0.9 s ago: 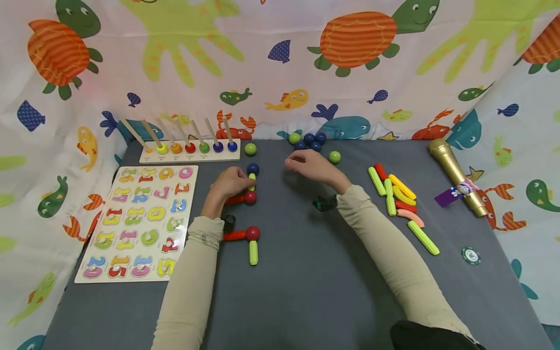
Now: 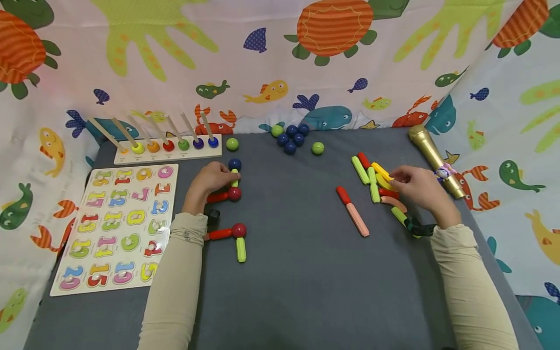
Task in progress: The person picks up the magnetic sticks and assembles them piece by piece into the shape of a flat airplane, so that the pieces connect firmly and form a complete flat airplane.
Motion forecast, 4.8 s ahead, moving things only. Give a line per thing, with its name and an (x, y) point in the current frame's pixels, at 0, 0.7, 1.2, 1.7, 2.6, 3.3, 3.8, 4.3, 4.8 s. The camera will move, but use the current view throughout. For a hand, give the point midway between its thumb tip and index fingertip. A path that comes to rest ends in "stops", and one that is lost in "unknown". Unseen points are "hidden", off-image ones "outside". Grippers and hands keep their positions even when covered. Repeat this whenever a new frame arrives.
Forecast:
yellow curved magnetic stick: (384, 182) (380, 172) (302, 141) (243, 155) (245, 155) (245, 155) (249, 154) stops
green magnetic ball: (232, 144) (232, 144) (232, 144) (232, 144) (229, 144) (270, 150) (265, 157) stops
left hand: (238, 179) (237, 179) (237, 179) (236, 179) (236, 179) (245, 158) stops
right hand: (388, 180) (382, 173) (305, 136) (246, 150) (231, 143) (271, 149) (267, 155) (323, 163) (386, 195)

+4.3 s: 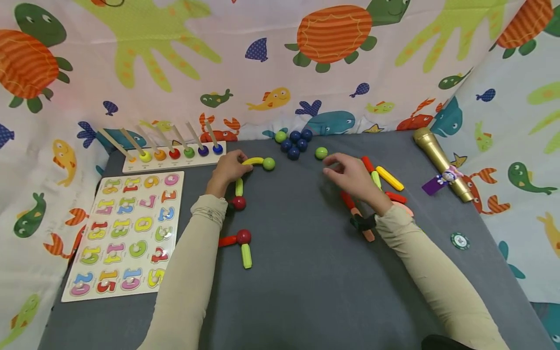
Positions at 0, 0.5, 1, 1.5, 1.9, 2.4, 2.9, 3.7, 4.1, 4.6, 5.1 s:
long light green magnetic stick: (362, 174) (362, 174) (362, 174) (361, 171) (338, 166) (272, 182) stops
dark blue magnetic ball: (293, 154) (293, 154) (293, 154) (293, 154) (293, 154) (293, 154) (293, 154) (293, 146) (292, 167) (289, 196) (276, 201)
left hand: (251, 165) (251, 164) (250, 164) (249, 165) (250, 165) (249, 165) (250, 165) (255, 161) (276, 185) stops
right hand: (326, 168) (391, 199) (387, 199) (363, 178) (340, 168) (275, 185) (282, 168) (292, 154) (296, 147) (287, 199) (277, 203)

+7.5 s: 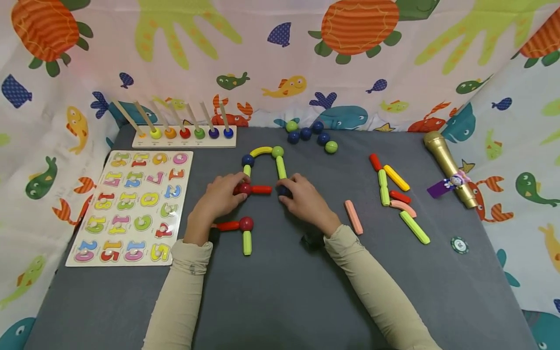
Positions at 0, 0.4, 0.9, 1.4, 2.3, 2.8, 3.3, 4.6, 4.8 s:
dark blue magnetic ball: (293, 137) (293, 137) (293, 137) (293, 137) (286, 211) (251, 273) (250, 258) stops
left hand: (252, 188) (253, 189) (226, 198) (250, 226) (252, 224) (253, 223) (252, 222) (252, 243) (253, 243)
right hand: (279, 192) (274, 188) (308, 174) (309, 140) (286, 210) (264, 267) (273, 239) (398, 202) (396, 203)

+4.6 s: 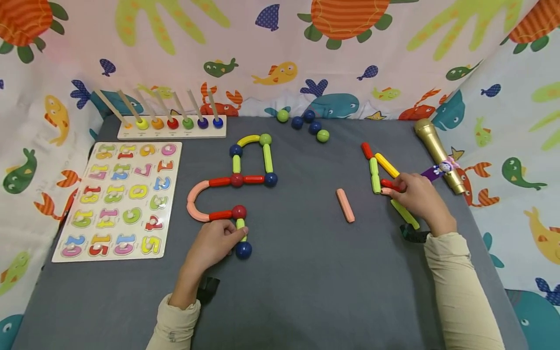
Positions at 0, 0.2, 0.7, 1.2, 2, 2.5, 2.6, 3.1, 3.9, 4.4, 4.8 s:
pink curved magnetic stick: (389, 192) (389, 191) (369, 187) (287, 261) (258, 258) (264, 257) (264, 257) (269, 260) (268, 258) stops
dark blue magnetic ball: (297, 122) (297, 122) (297, 122) (297, 122) (297, 122) (297, 122) (297, 122) (297, 123) (297, 149) (290, 198) (282, 239)
left hand: (246, 235) (246, 235) (246, 234) (246, 233) (245, 230) (247, 228) (259, 236) (272, 257) (275, 256) (273, 258) (270, 256)
right hand: (388, 191) (387, 192) (369, 186) (291, 255) (265, 255) (295, 221) (300, 204) (303, 130) (294, 150) (288, 199) (282, 236)

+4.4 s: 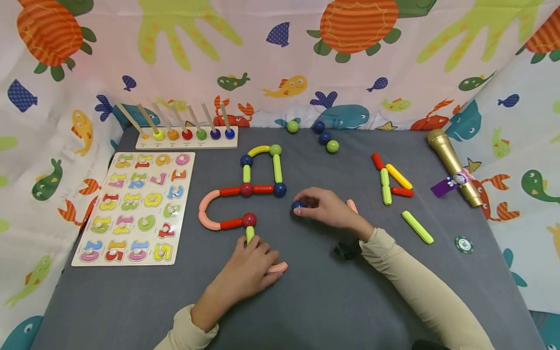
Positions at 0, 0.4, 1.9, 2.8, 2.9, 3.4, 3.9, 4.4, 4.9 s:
dark blue magnetic ball: (298, 207) (290, 248) (287, 263) stops
pink straight magnetic stick: (352, 206) (352, 206) (298, 228) (288, 238) (288, 238) (288, 238) (287, 236) stops
dark blue magnetic ball: (325, 138) (325, 138) (325, 138) (325, 138) (325, 138) (327, 135) (309, 164) (288, 209) (285, 211)
green magnetic ball: (333, 146) (333, 146) (333, 146) (333, 146) (333, 146) (338, 153) (343, 160) (352, 168) (352, 168)
left hand: (281, 267) (279, 265) (276, 265) (276, 271) (275, 272) (276, 271) (297, 258) stops
right hand: (297, 208) (290, 246) (297, 214) (293, 209) (299, 193) (321, 144) (307, 163) (289, 207) (305, 200)

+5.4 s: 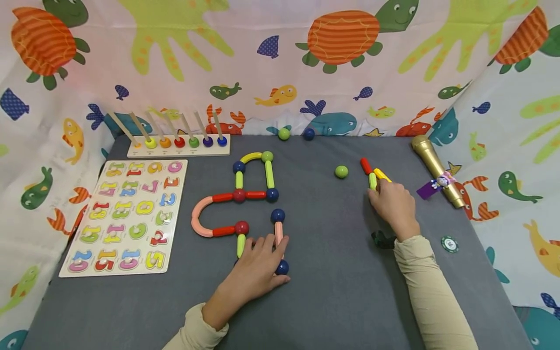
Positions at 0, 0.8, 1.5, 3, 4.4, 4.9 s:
dark blue magnetic ball: (282, 267) (281, 266) (279, 274) (268, 288) stops
pink straight magnetic stick: (279, 237) (278, 237) (278, 242) (274, 264) (270, 257) (270, 257)
dark blue magnetic ball: (277, 216) (277, 216) hidden (281, 234) (272, 230) (272, 230)
short light green magnetic stick: (353, 198) (318, 198) (262, 213) (259, 230) stops
left hand: (292, 258) (291, 259) (289, 264) (259, 232) stops
right hand: (372, 191) (316, 198) (263, 214) (273, 232) (299, 187) (351, 167)

